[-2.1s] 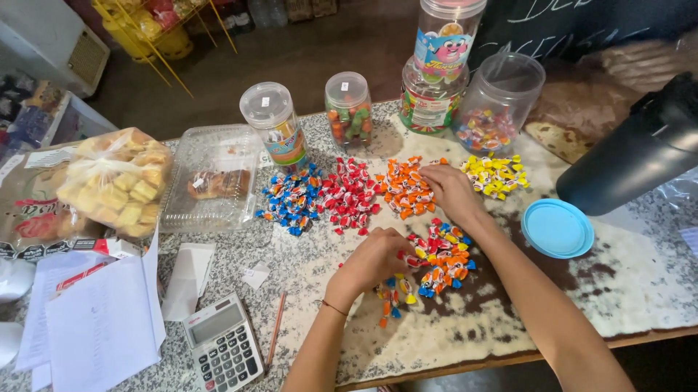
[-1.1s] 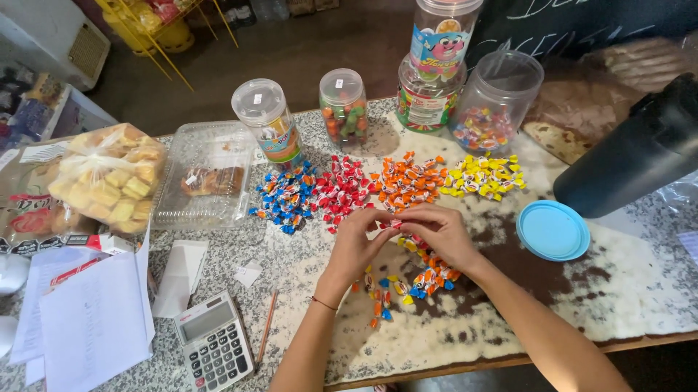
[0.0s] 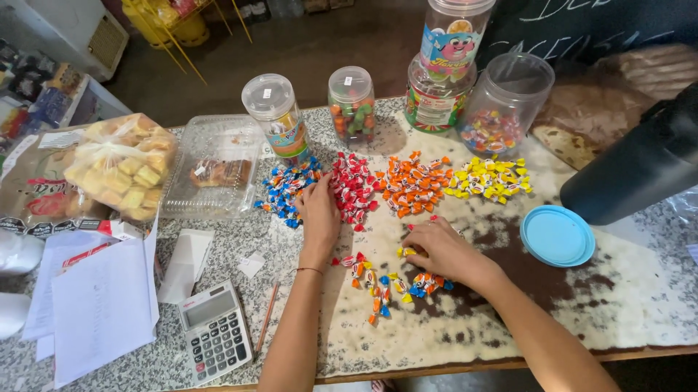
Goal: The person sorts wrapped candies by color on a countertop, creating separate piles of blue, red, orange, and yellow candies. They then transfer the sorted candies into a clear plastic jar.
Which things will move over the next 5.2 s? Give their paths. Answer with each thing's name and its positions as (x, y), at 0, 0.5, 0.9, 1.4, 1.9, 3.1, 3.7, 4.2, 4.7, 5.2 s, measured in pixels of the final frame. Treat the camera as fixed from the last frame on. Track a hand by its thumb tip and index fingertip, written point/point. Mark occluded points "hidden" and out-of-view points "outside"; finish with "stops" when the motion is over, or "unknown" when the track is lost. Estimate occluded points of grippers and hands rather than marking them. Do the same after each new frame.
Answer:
yellow wrapped candy: (407, 252) (418, 213) (416, 215) (508, 174) hidden hidden hidden hidden hidden hidden
red wrapped candy: (348, 260) (348, 260) (348, 260) (354, 261) (358, 261) (354, 180) hidden hidden hidden hidden
red wrapped candy: hidden hidden hidden (422, 236) (422, 236) (420, 234) (403, 225) (341, 190) hidden hidden
left hand: (330, 191)/(332, 175) (406, 217)/(410, 204) (405, 221)/(402, 208) (393, 217)/(390, 201) (348, 274)/(352, 261) (367, 180)/(359, 182) (402, 229)/(398, 211) (344, 186)/(344, 186) (339, 168)/(341, 167) (404, 231)/(409, 220)
right hand: (405, 262)/(408, 252) (416, 222)/(413, 208) (409, 225)/(407, 212) (493, 178)/(502, 174) (450, 186)/(451, 185) (415, 247)/(424, 236) (406, 232)/(401, 227) (409, 223)/(402, 213) (413, 238)/(421, 232) (407, 234)/(409, 236)

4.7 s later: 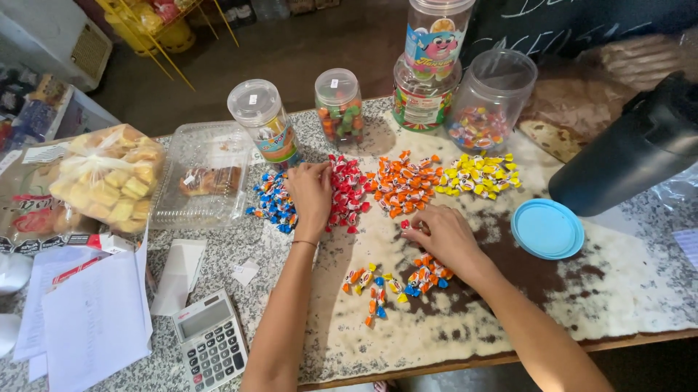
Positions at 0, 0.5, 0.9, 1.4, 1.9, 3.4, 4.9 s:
red wrapped candy: (409, 225) (397, 228) (396, 226) (318, 170) hidden hidden hidden
bunch of mixed wrapped candies: (374, 291) (374, 291) (374, 291) (374, 291) (367, 295) (406, 270) hidden
left hand: (329, 169)/(331, 168) (395, 229)/(400, 218) (393, 225)/(391, 216) (318, 168)/(319, 164) (326, 171)/(330, 166) (380, 226)/(380, 216) (387, 223)/(375, 221)
right hand: (405, 236)/(413, 229) (399, 233)/(402, 234) (401, 223)/(396, 222) (405, 212)/(409, 189) (372, 355)/(340, 316) (435, 185)/(436, 180) (390, 226)/(384, 213)

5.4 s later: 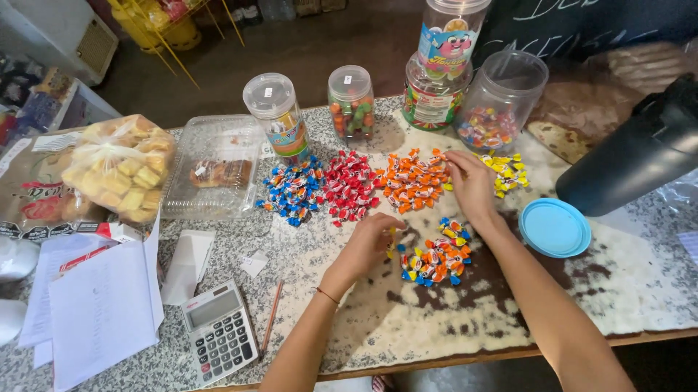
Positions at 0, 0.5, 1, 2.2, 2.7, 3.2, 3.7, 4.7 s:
yellow wrapped candy: (390, 244) (393, 242) (395, 215) (480, 165) hidden hidden hidden hidden
blue wrapped candy: hidden hidden (409, 252) (414, 252) (406, 231) (394, 217) (279, 180) hidden
yellow wrapped candy: hidden hidden hidden (413, 263) (413, 263) (413, 263) (413, 263) (416, 222)
left hand: (392, 240)/(406, 230) (392, 249)/(396, 244) (391, 219)/(390, 217) (417, 263)/(417, 251) (400, 226)/(393, 213) (398, 225)/(390, 208) (280, 192)/(286, 183) (392, 217)/(395, 209)
right hand: (449, 164)/(443, 155) (444, 159)/(432, 152) (401, 222)/(394, 207) (480, 171)/(482, 155) (466, 176)/(460, 162) (406, 220)/(399, 207) (405, 228)/(401, 214) (405, 234)/(406, 223)

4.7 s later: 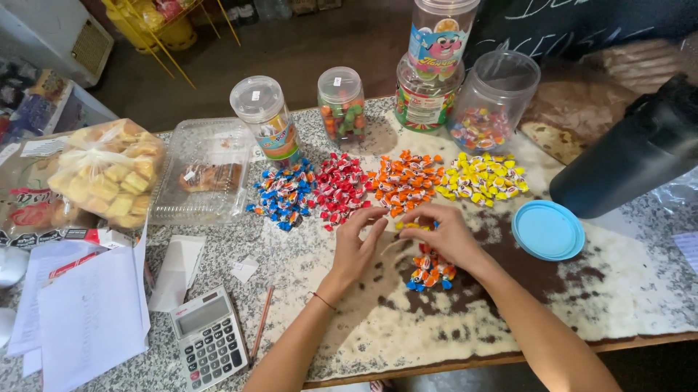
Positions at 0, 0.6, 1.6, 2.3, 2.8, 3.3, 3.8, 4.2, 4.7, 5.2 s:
yellow wrapped candy: (410, 226) (397, 217) (455, 177) hidden hidden hidden hidden hidden hidden hidden
orange wrapped candy: hidden hidden (423, 248) (400, 215) (432, 164) hidden hidden hidden hidden hidden
blue wrapped candy: hidden hidden hidden hidden hidden hidden (413, 270) (385, 214) (396, 222) (267, 194)
left hand: (386, 221)/(389, 212) (392, 226)/(391, 214) (417, 253)/(421, 243) (399, 232)/(390, 213) (429, 274)/(427, 260) (418, 267)/(426, 260) (416, 286)/(415, 265) (381, 223)/(374, 202) (386, 226)/(389, 220) (272, 197)/(273, 189)
right hand: (399, 239)/(399, 227) (408, 226)/(406, 213) (445, 189)/(440, 186) (413, 222)/(409, 213) (431, 165)/(434, 161) (459, 171)/(454, 167) (434, 192)/(430, 189) (400, 221)/(394, 205) (399, 225)/(394, 214) (411, 275)/(416, 254)

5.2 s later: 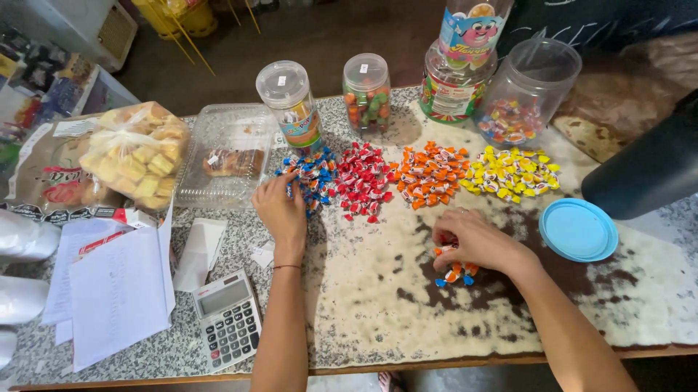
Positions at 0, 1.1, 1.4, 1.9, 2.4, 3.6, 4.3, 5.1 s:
orange wrapped candy: (445, 250) (421, 211) (419, 208) (455, 161) hidden hidden hidden hidden
blue wrapped candy: (448, 278) (448, 278) (448, 278) (449, 273) (450, 268) (298, 165) hidden hidden
red wrapped candy: hidden (451, 241) (451, 241) (451, 241) (451, 241) hidden (449, 247) (423, 209)
left hand: (295, 184)/(297, 176) (419, 219)/(416, 206) (415, 220)/(412, 202) (469, 288)/(473, 261) (454, 268)/(454, 262) (303, 170)/(303, 164) (357, 185)/(361, 179) (413, 215)/(414, 204)
right hand: (434, 269)/(439, 247) (435, 211)/(434, 210) (436, 211)/(434, 206) (453, 169)/(449, 155) (469, 173)/(460, 166) (421, 236)/(419, 223) (447, 256)/(445, 248) (439, 209)/(435, 202)

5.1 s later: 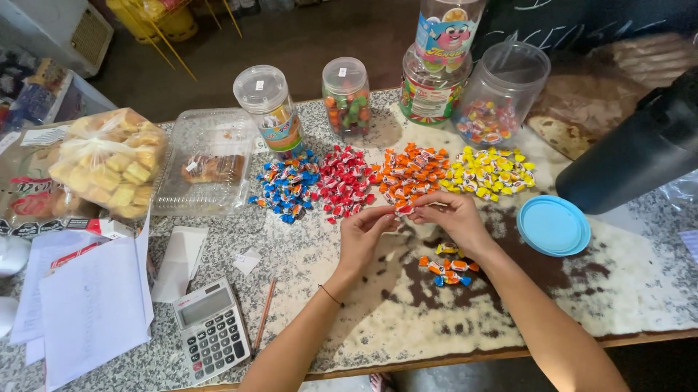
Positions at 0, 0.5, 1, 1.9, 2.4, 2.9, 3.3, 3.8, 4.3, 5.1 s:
red wrapped candy: (402, 210) (400, 208) (330, 187) hidden hidden hidden hidden hidden hidden hidden
yellow wrapped candy: (448, 250) (448, 250) (442, 246) (413, 206) (407, 215) (499, 168) (486, 172) hidden hidden hidden
orange wrapped candy: (432, 266) (432, 266) (432, 266) (432, 266) (432, 266) (440, 270) (425, 247) (408, 221) (406, 228) (439, 184)
left hand: (393, 217)/(394, 206) (394, 215)/(392, 205) (326, 192)/(331, 186) (386, 212)/(383, 194) (404, 224)/(399, 208) (448, 298)/(451, 263) (438, 273)/(434, 271) (399, 226)/(392, 204) (407, 244)/(397, 231) (414, 238)/(413, 228)
right hand: (418, 210)/(414, 203) (414, 214)/(412, 202) (434, 264)/(432, 231) (423, 208)/(426, 193) (402, 224)/(401, 206) (493, 168)/(500, 160) (476, 168)/(479, 163) (416, 217)/(409, 201) (419, 217)/(410, 211) (437, 189)/(432, 176)

